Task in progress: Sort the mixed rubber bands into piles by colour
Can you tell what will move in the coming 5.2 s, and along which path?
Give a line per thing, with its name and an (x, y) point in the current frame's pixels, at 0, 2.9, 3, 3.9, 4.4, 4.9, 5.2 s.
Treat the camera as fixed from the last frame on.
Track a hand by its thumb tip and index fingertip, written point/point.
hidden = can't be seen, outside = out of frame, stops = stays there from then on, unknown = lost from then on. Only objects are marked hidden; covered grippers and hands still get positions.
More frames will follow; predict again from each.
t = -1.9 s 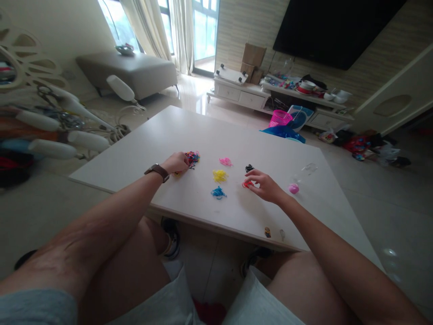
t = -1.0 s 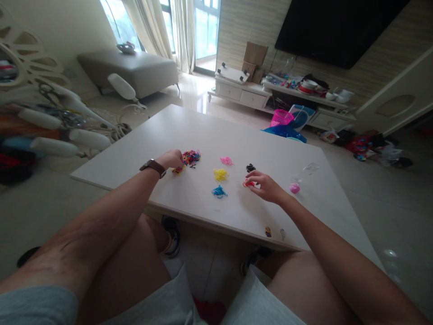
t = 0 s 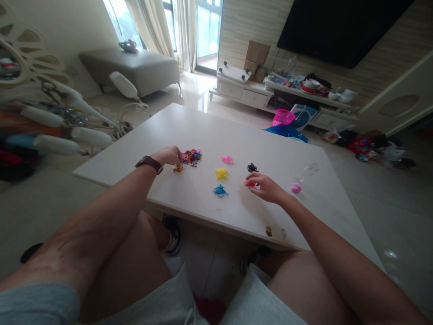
pink rubber band: hidden (221, 167) (225, 168) (224, 161) stops
left hand: (181, 167)/(181, 165) (220, 168)/(222, 169) (223, 171)/(224, 172) (227, 161)/(225, 159) (226, 157)/(224, 156) stops
right hand: (249, 187)/(245, 189) (223, 244)/(272, 231) (235, 184)/(262, 193) (245, 184)/(241, 183) (248, 184)/(245, 184) (251, 187)/(247, 188) (249, 188)/(246, 189)

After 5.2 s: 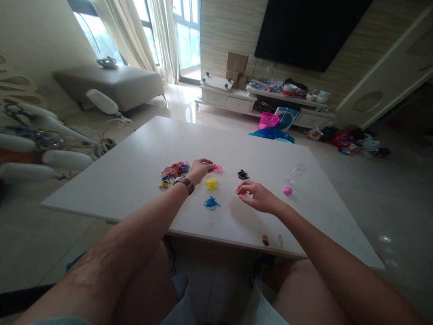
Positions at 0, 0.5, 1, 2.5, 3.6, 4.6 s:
yellow rubber band: hidden (230, 174) (237, 183) (213, 180) hidden hidden
black rubber band: hidden (232, 176) (239, 184) (239, 183) (237, 180) (249, 177)
left hand: (217, 165)/(213, 164) (231, 173)/(231, 172) (244, 183)/(239, 182) (209, 180)/(214, 177) (230, 182)/(231, 182) (205, 174)/(208, 174)
right hand: (241, 197)/(238, 198) (242, 187)/(240, 186) (241, 184)/(240, 186) (242, 184)/(240, 185) (241, 182)/(239, 183) (252, 179)/(250, 179)

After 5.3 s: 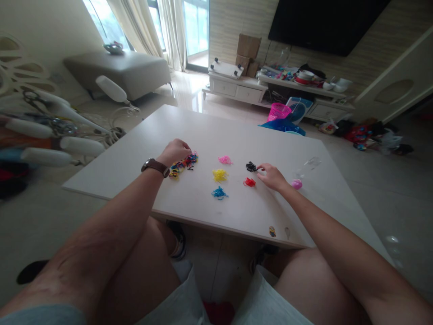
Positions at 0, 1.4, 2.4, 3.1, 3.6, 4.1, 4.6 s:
yellow rubber band: hidden hidden hidden hidden (204, 167) (226, 176) (226, 175)
left hand: (192, 156)/(191, 155) (183, 172)/(182, 168) (181, 167)/(181, 160) (185, 166)/(183, 165) (201, 173)/(200, 172) (222, 181)/(223, 181) (220, 178)/(222, 177)
right hand: (259, 174)/(256, 170) (258, 175)/(256, 175) (257, 176)/(256, 177) (258, 177)/(256, 178) (248, 181)/(246, 178) (239, 193)/(227, 175) (242, 188)/(232, 173)

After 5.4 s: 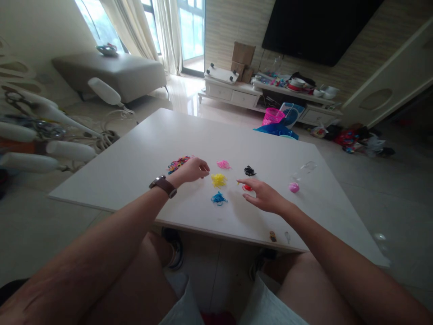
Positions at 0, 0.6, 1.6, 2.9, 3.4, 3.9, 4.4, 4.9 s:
red rubber band: hidden hidden hidden (195, 168) (196, 171) (224, 179) (251, 183) (249, 183)
yellow rubber band: hidden hidden hidden hidden (198, 167) (223, 178) (238, 173) (245, 176)
left hand: (207, 175)/(208, 174) (230, 182)/(229, 183) (183, 161)/(184, 161) (193, 163)/(195, 164) (197, 166)/(198, 168) (226, 181)/(224, 180) (242, 170)/(239, 172) (247, 176)/(246, 175)
right hand: (245, 195)/(235, 181) (239, 198)/(230, 179) (219, 183)/(215, 178) (197, 176)/(193, 175) (192, 175)/(199, 172) (217, 184)/(224, 181) (252, 184)/(251, 183) (251, 187)/(250, 186)

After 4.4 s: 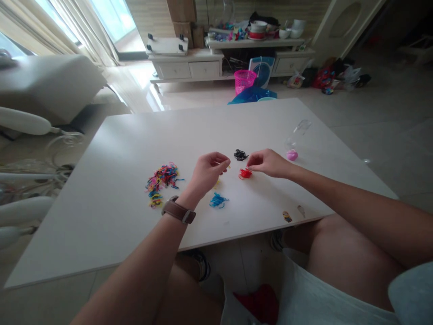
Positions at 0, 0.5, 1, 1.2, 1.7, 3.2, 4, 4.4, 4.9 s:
yellow rubber band: (229, 166) (238, 166) (235, 164) (235, 165) (212, 171) hidden hidden hidden hidden
blue rubber band: hidden hidden hidden hidden hidden hidden hidden (182, 180) (199, 178)
left hand: (233, 161)/(229, 163) (240, 165)/(238, 164) (236, 164)/(236, 163) (236, 164)/(236, 163) (212, 171)/(213, 171) (173, 188)/(177, 183) (178, 186)/(179, 183) (178, 185)/(179, 185) (198, 183)/(197, 182)
right hand: (248, 170)/(248, 169) (249, 171)/(246, 171) (244, 177)/(236, 173) (244, 179)/(231, 174) (246, 182)/(236, 179) (247, 187)/(242, 188) (246, 189)/(242, 190) stops

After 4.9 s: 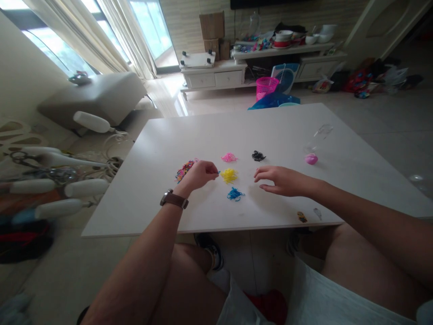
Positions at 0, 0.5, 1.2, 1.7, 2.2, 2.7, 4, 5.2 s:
blue rubber band: (219, 172) (243, 179) (244, 182) (241, 193) hidden hidden hidden hidden
red rubber band: hidden hidden hidden (235, 177) (237, 178) (239, 177) (265, 171) hidden
left hand: (218, 176)/(216, 176) (240, 182)/(241, 182) (242, 185)/(241, 182) (235, 182)/(235, 180) (235, 181)/(237, 180) (237, 183)/(240, 179) (234, 181)/(237, 180) (238, 178)/(241, 170)
right hand: (262, 187)/(255, 187) (259, 194)/(244, 188) (258, 194)/(244, 188) (256, 203)/(242, 197) (256, 200)/(240, 192) (255, 197)/(239, 186) (266, 176)/(266, 178) (265, 166)/(258, 158)

